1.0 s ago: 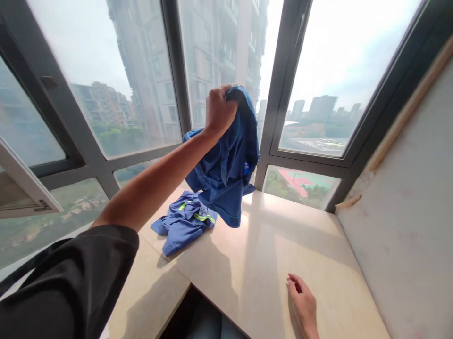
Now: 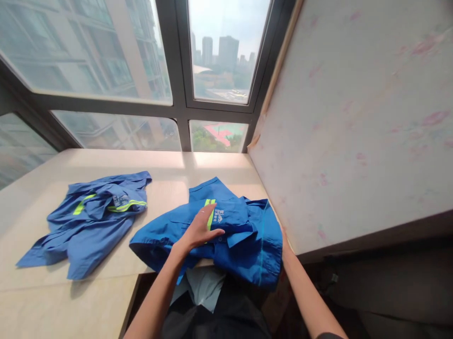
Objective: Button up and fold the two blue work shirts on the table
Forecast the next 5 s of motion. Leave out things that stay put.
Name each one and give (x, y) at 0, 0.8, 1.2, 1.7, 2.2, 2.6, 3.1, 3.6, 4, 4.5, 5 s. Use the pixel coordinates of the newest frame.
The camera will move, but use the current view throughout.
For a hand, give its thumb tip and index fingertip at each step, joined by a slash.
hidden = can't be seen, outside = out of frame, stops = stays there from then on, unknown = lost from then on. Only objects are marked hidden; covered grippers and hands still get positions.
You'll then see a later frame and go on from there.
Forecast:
bright blue work shirt with yellow stripes: (221, 234) (216, 219) (208, 227) (214, 233) (210, 236) (208, 231) (168, 224) (206, 211) (203, 222) (206, 224) (209, 217)
left hand: (219, 230)/(217, 206) (153, 189)/(148, 186) (177, 206)/(170, 196) (141, 222)/(138, 215) (168, 205)/(171, 202) (142, 192)/(142, 191) outside (164, 140)/(163, 147) (162, 182)/(163, 179) (162, 198)/(158, 193) (138, 198)/(130, 194)
right hand: (272, 221)/(271, 226) (263, 185)/(264, 179) (245, 208)/(243, 200) (270, 208)/(267, 202) (227, 203)/(224, 196) (243, 194)/(241, 194) (259, 159)/(264, 162) (223, 131)/(226, 131) (228, 182)/(225, 178) (241, 194)/(240, 192) (250, 181)/(248, 174)

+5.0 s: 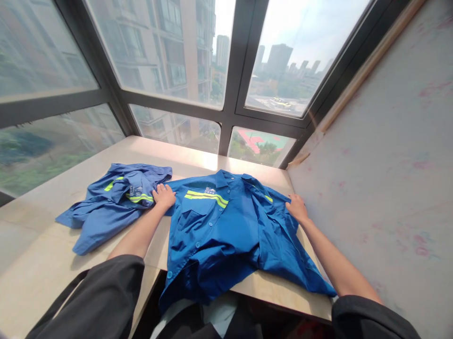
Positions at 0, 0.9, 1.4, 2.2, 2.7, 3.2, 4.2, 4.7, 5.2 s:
bright blue work shirt with yellow stripes: (235, 231) (234, 228) (230, 226) (232, 226) (231, 222) (228, 208) (222, 219) (225, 231) (231, 244)
left hand: (174, 192)/(169, 185) (192, 247)/(187, 233) (235, 230)/(229, 208) (190, 248)/(198, 234) (178, 230)/(172, 221) unknown
right hand: (288, 204)/(286, 195) (282, 232)/(287, 234) (252, 251)/(244, 227) (262, 251)/(266, 251) (275, 221)/(280, 222) (275, 216)/(273, 220) (285, 243)/(288, 247) (286, 248)/(283, 244) (296, 241)/(300, 229)

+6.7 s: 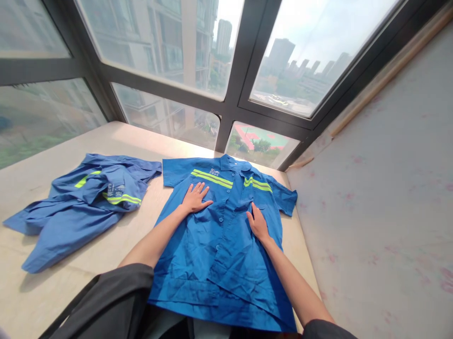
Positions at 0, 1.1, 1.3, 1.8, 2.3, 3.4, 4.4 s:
bright blue work shirt with yellow stripes: (225, 226) (223, 229) (224, 229) (223, 230) (225, 232) (227, 232) (225, 236)
left hand: (212, 202)/(209, 188) (243, 287)/(240, 273) (235, 256)/(231, 247) (231, 261)/(228, 261) (229, 280)/(220, 286) (200, 310)/(211, 303) (200, 326)/(209, 310)
right hand: (247, 213)/(250, 203) (252, 214)/(249, 204) (252, 216)/(250, 205) (253, 215)/(251, 205) (239, 224)/(235, 211) (258, 318)/(250, 309) (276, 331)/outside

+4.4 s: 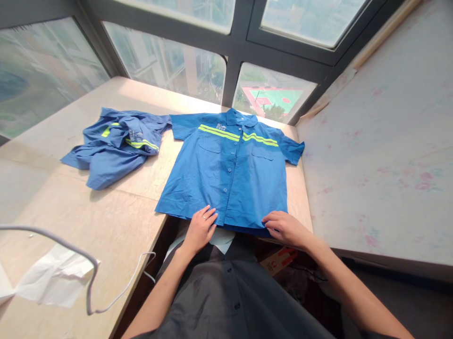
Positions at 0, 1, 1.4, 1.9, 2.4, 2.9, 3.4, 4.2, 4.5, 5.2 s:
left hand: (213, 224)/(220, 216) (222, 217)/(218, 222) (229, 216)/(227, 217) (229, 214)/(228, 221) (230, 215)/(229, 223) (225, 218)/(230, 220) (228, 213)/(228, 215) (229, 208)/(230, 211) (228, 208)/(228, 211) (226, 213)/(227, 218)
right hand: (269, 225)/(266, 231) (235, 214)/(231, 215) (234, 213)/(231, 213) (232, 211)/(229, 209) (233, 209)/(227, 209) (231, 208)/(228, 207) (231, 209)/(231, 204) (234, 203)/(230, 206) (234, 204)/(231, 207) (227, 220)/(223, 219)

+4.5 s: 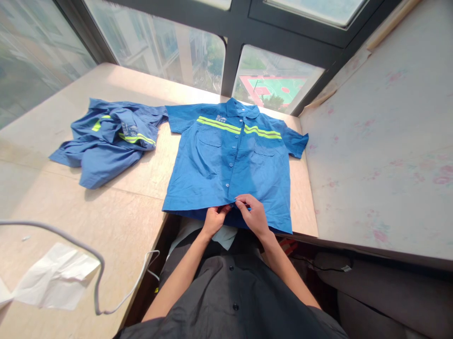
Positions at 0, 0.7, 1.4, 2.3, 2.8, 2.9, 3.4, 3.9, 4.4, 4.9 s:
left hand: (232, 206)/(231, 207) (230, 211)/(230, 215) (226, 212)/(223, 217) (161, 204)/(159, 205) (186, 198)/(180, 186) (216, 197)/(218, 187) (224, 195)/(226, 189) (227, 189)/(226, 189) (229, 186)/(231, 185) (230, 186)/(231, 184)
right hand: (238, 201)/(235, 204) (231, 217)/(227, 217) (236, 207)/(235, 201) (268, 201)/(273, 193) (263, 194)/(263, 184) (248, 191)/(239, 181) (239, 189)/(231, 190) (241, 190)/(231, 188) (234, 184)/(232, 186) (235, 185)/(231, 187)

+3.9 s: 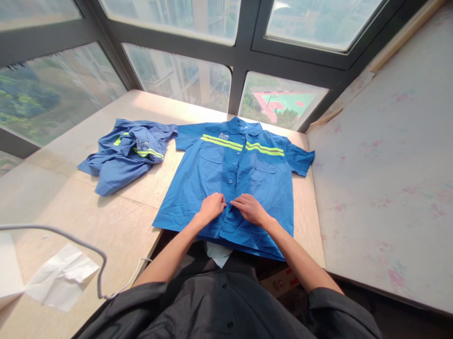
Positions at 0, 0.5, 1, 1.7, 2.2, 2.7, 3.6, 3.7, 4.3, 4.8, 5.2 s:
left hand: (225, 204)/(224, 205) (227, 202)/(229, 201) (228, 202)/(229, 200) (227, 203)/(230, 202) (227, 201)/(228, 199) (227, 201)/(228, 200) (227, 201)/(229, 200) (228, 201)/(229, 200) (228, 202)/(229, 201) (234, 209)/(228, 199) (226, 207)/(228, 204)

